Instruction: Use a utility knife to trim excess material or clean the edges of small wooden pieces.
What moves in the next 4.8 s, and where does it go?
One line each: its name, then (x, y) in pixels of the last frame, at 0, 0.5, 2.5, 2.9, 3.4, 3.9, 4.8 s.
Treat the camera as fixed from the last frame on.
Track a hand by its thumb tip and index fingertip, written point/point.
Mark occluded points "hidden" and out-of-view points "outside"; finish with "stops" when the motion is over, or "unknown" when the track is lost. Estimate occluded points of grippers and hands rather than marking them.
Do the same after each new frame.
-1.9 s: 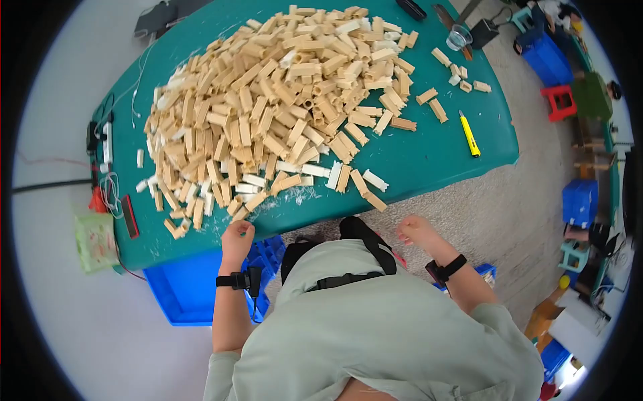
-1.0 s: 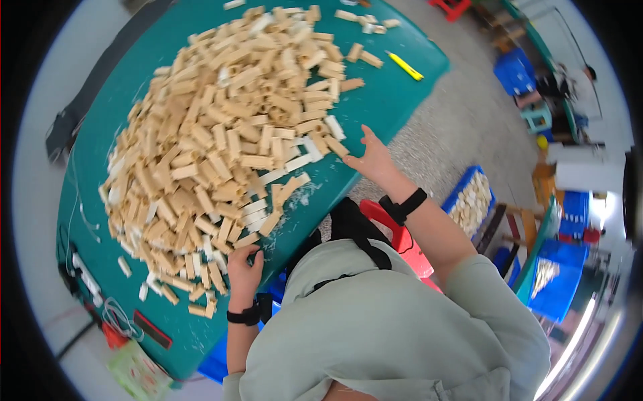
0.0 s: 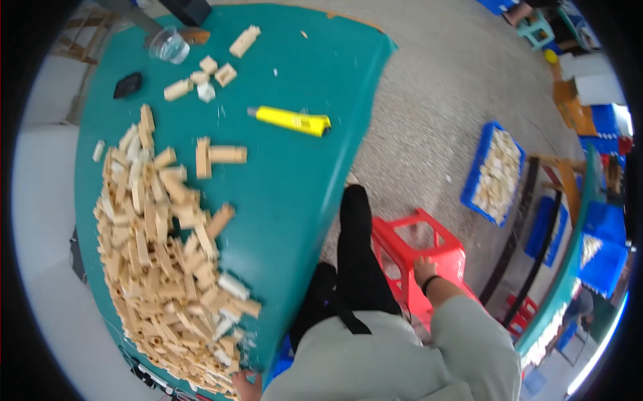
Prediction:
red plastic stool: (424, 259) (415, 251) (326, 280) (326, 280) (323, 271) (317, 274) (302, 281)
left hand: (250, 365)/(246, 365) (245, 352)/(227, 346) (272, 376)/(272, 380) (317, 363)/(314, 366) (259, 372)/(263, 379) (258, 365)/(259, 372) (235, 367)/(200, 371)
right hand: (416, 271)/(416, 262) (417, 263)/(416, 249) (403, 243)/(399, 233) (347, 237)/(343, 232) (347, 273)/(346, 265) (325, 291)/(321, 285) (327, 255)/(322, 243)

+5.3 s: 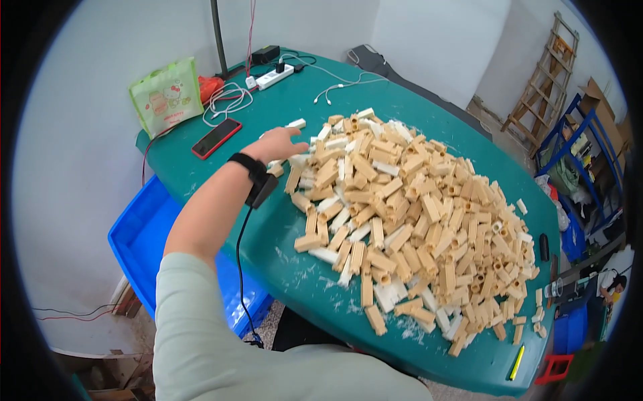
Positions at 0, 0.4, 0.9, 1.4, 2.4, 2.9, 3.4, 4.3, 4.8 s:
yellow utility knife: (516, 363) (516, 363) (516, 363) (516, 363) (507, 324) (532, 332) (541, 290) (542, 329) (526, 331)
pale wooden piece: (539, 297) (539, 297) (539, 297) (539, 297) (539, 297) (539, 297) (536, 306) (527, 338) (512, 334)
white wooden piece: (295, 124) (302, 129) (311, 151) hidden hidden hidden hidden hidden hidden
left hand: (312, 152)/(301, 137) (300, 141)/(297, 128) (330, 172)/(315, 160) (282, 241)/(286, 216) (300, 267)/(295, 260) (326, 327)/(333, 312) (354, 325)/(361, 314) (346, 325)/(357, 311) (333, 338)/(346, 322)
right hand: (420, 352)/(423, 348) (438, 332)/(442, 328) (421, 374)/(426, 368) (422, 400)/(419, 398) (500, 330)/(500, 332) (529, 333)/(525, 334) (532, 296)/(534, 300) (523, 348)/(516, 329) (517, 330)/(506, 342)

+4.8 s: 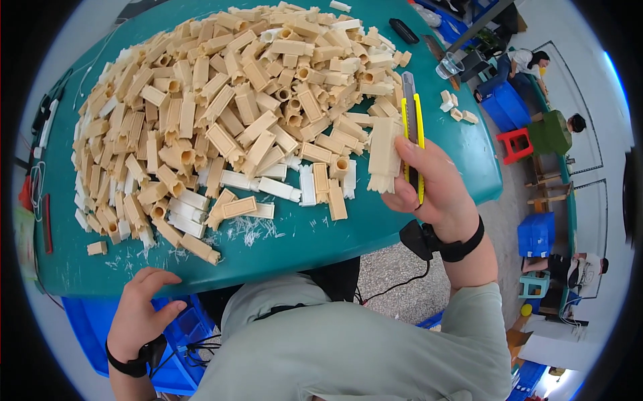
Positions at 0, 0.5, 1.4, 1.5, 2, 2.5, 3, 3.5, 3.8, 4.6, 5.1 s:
yellow utility knife: (412, 135) (357, 154) (362, 241) (341, 249) (271, 250) (276, 220) (262, 195) (265, 161) (244, 182) (252, 243) (245, 263)
tan wooden piece: (200, 250) (200, 250) (200, 250) (201, 249) (211, 235) (205, 226) (197, 194) (193, 186) (194, 200) (202, 262) (223, 291)
left hand: (181, 310)/(174, 285) (217, 310)/(207, 293) (205, 307)/(199, 300) (208, 282)/(203, 268) (217, 251)/(202, 225) (197, 234)/(205, 206) (181, 202)/(197, 173) (176, 192)/(197, 160) (183, 211)/(195, 177) (182, 273)/(194, 226) (191, 293)/(210, 248)
right hand: (399, 140)/(394, 168) (351, 144)/(329, 142) (366, 234)/(349, 207) (345, 237)/(326, 215) (282, 236)/(258, 234) (280, 223)/(267, 194) (272, 207)/(259, 192) (264, 178)/(250, 165) (255, 199)/(239, 191) (257, 254)/(251, 232) (233, 285)/(233, 249)

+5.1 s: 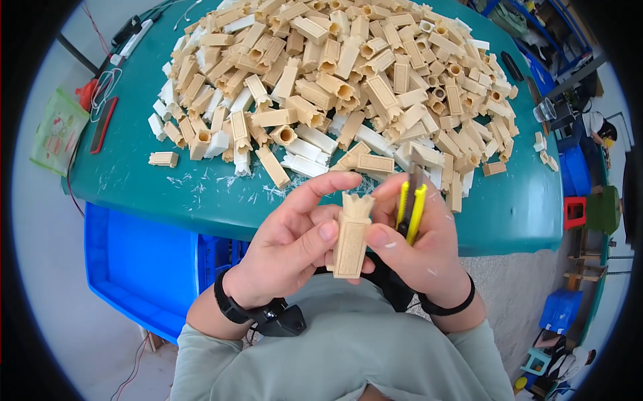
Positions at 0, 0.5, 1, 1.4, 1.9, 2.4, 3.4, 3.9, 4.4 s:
yellow utility knife: (411, 206) (412, 200) (402, 211) (383, 237) (371, 244) (369, 247) (411, 206) (395, 214) (387, 236)
tan wooden piece: (352, 238) (349, 238) (353, 242) (348, 202) (350, 188) (347, 186) (353, 203) (356, 209) (328, 220)
left hand: (324, 224)/(356, 185) (343, 234)/(351, 178) (340, 234)/(352, 194) (334, 231)/(318, 205) (330, 229)/(321, 219) (331, 226)/(326, 222) (333, 237)/(313, 228) (345, 232)/(354, 180) (343, 241)/(336, 197)
right hand: (371, 232)/(384, 193) (389, 225)/(393, 186) (365, 238)/(378, 194) (374, 251)/(379, 228) (360, 261)/(365, 230) (357, 261)/(363, 231) (382, 236)/(383, 208) (358, 236)/(370, 190) (377, 253)/(378, 225)

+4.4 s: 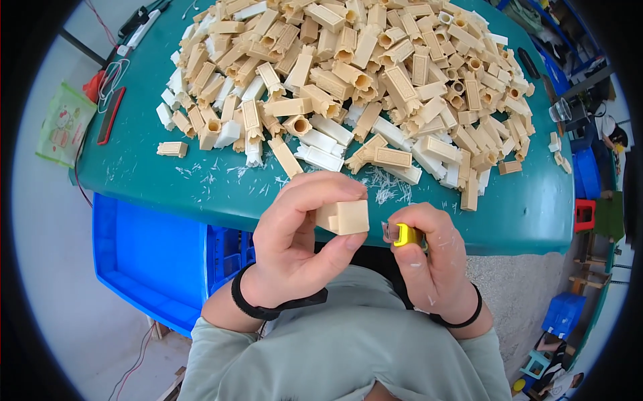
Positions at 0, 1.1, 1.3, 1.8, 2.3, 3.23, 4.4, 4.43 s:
yellow utility knife: (404, 235) (398, 248) (398, 249) (412, 245) (402, 251) (400, 252) (409, 256) (409, 255)
tan wooden piece: (344, 217) (338, 233) (337, 237) (339, 231) (343, 237) (341, 248) (352, 256) (353, 256)
left hand: (358, 239)/(353, 193) (358, 251)/(331, 212) (358, 256)/(337, 216) (360, 256)/(344, 211) (362, 256)/(346, 213) (360, 269)/(351, 229) (368, 278)/(366, 235) (369, 278)/(366, 236)
right hand: (393, 252)/(394, 223) (367, 262)/(397, 245) (366, 259)/(399, 244) (381, 255)/(409, 243) (370, 264)/(405, 250) (369, 266)/(406, 248) (379, 274)/(411, 252) (379, 274)/(411, 252)

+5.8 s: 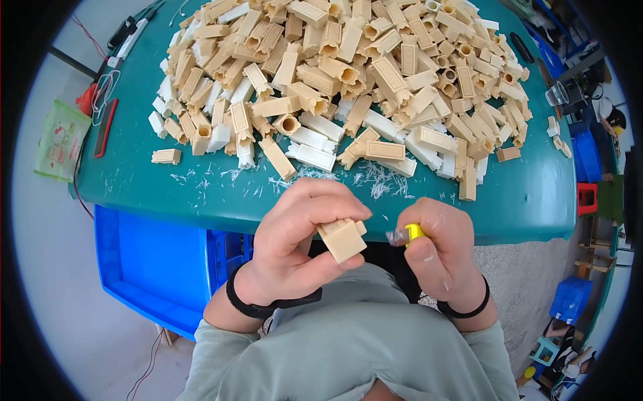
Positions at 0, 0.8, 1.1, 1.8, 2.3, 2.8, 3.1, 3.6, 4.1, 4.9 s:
yellow utility knife: (411, 234) (404, 240) (419, 211) (405, 232) (412, 225) (407, 225) (403, 224) (416, 201) (405, 188) (382, 186)
tan wooden piece: (342, 238) (344, 253) (348, 261) (356, 232) (334, 205) (353, 239) (351, 242) (145, 220) (149, 242) (149, 242)
tan wooden piece: (276, 157) (276, 157) (276, 157) (276, 157) (276, 157) (276, 157) (276, 157) (276, 157) (272, 157) (331, 179)
left hand: (364, 260)/(351, 217) (358, 279)/(346, 234) (348, 302)/(359, 247) (357, 241)/(354, 226) (340, 230)/(318, 181) (344, 254)/(349, 180) (342, 256)/(349, 188) (155, 227)/(132, 211) (288, 166)/(269, 144) (316, 204)/(299, 157)
right hand: (387, 250)/(405, 233) (374, 259)/(408, 234) (395, 226)/(415, 218) (381, 239)/(402, 238) (378, 238)/(392, 223) (368, 240)/(374, 216) (364, 240)/(370, 218) (385, 212)/(387, 209) (375, 197)/(378, 195) (344, 211)/(352, 179)

